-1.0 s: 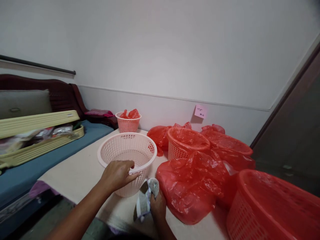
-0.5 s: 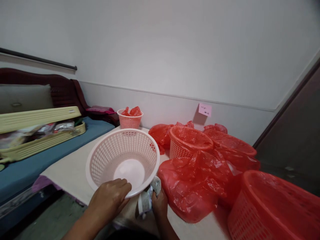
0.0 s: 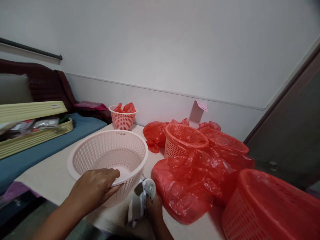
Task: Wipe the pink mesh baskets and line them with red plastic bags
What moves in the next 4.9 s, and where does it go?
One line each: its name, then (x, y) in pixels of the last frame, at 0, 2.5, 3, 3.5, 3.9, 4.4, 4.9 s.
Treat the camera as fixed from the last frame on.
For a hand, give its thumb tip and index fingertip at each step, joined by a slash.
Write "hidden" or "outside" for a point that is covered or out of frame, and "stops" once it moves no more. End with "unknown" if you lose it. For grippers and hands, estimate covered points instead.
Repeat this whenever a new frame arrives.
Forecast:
pink mesh basket: (109, 162) hidden hidden hidden (107, 159) (103, 170) (80, 174)
red plastic bag: (155, 131) (155, 131) (154, 132) (145, 127) (138, 118) (136, 156) (127, 168)
right hand: (147, 194)/(145, 189) (154, 148)/(158, 144) (152, 142)/(153, 143) (153, 127)/(153, 129) (150, 94)/(147, 98) (119, 27)/(116, 42) (143, 28)/(138, 38)

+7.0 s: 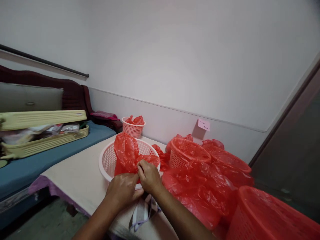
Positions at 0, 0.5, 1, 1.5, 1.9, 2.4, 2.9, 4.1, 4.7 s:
left hand: (140, 185)/(137, 181) (141, 181)/(137, 178) (139, 179)/(137, 177) (138, 178)/(137, 176) (138, 178)/(136, 176) (138, 178)/(137, 176) (137, 179)/(136, 176) (138, 177)/(137, 175) (137, 180)/(137, 178)

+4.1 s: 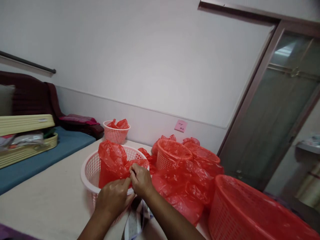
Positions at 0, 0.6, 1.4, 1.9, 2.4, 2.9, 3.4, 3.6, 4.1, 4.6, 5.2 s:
pink mesh basket: (111, 179) (112, 180) (116, 182) (115, 182) (115, 181) (117, 181) stops

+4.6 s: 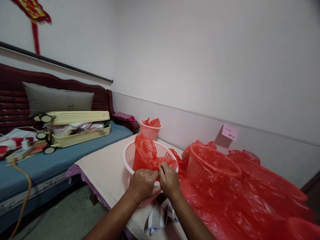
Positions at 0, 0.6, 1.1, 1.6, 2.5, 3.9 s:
left hand: (159, 181)/(155, 178) (158, 183)/(155, 179) (158, 182)/(154, 178) (159, 184)/(155, 179) (159, 183)/(155, 179) (147, 187)/(145, 179)
right hand: (161, 167)/(159, 171) (161, 167)/(159, 171) (161, 167)/(159, 171) (161, 168)/(159, 172) (161, 169)/(159, 173) (152, 180)/(154, 181)

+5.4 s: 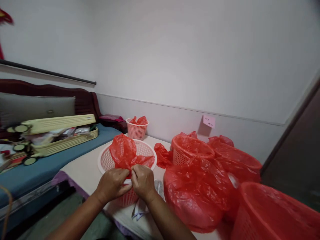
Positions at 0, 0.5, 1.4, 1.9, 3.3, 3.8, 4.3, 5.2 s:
pink mesh basket: (126, 168) (129, 174) (127, 177) (126, 176) (116, 180) (116, 179) (116, 179) (124, 177)
red plastic bag: (126, 154) (128, 161) (123, 165) (120, 161) (121, 182) (121, 180) (121, 179) (126, 178)
left hand: (131, 180)/(128, 178) (123, 185)/(127, 163) (110, 190)/(112, 183) (108, 186)/(109, 180) (105, 221)/(110, 217) (102, 218)/(103, 220) (103, 216)/(104, 219) (87, 208)/(91, 202)
right hand: (134, 172)/(132, 174) (136, 180)/(134, 183) (135, 189)/(134, 193) (150, 184)/(148, 187) (155, 178)/(157, 180) (156, 182)/(160, 184) unknown

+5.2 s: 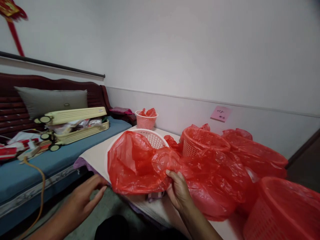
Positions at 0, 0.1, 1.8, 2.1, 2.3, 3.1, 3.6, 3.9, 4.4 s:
pink mesh basket: (138, 164) (137, 164) (123, 182) (120, 185) (121, 186) (120, 185) (122, 182) (123, 182) (125, 179)
red plastic bag: (139, 165) (135, 169) (120, 186) (117, 190) (116, 191) (115, 187) (113, 185) (114, 185) (117, 184)
left hand: (106, 188)/(109, 184) (102, 183)/(104, 181) (121, 142)/(119, 150) (117, 146)/(117, 152) (121, 149)/(125, 158) (124, 139)/(120, 141) (116, 134)/(112, 136) (118, 140)/(115, 146) (105, 136)/(110, 146)
right hand: (166, 170)/(169, 166) (166, 170)/(168, 166) (162, 178)/(161, 173) (161, 179)/(160, 172) (162, 179)/(161, 173) (161, 178)/(160, 173) (159, 178)/(158, 170) (162, 176)/(162, 174) (162, 173)/(163, 174)

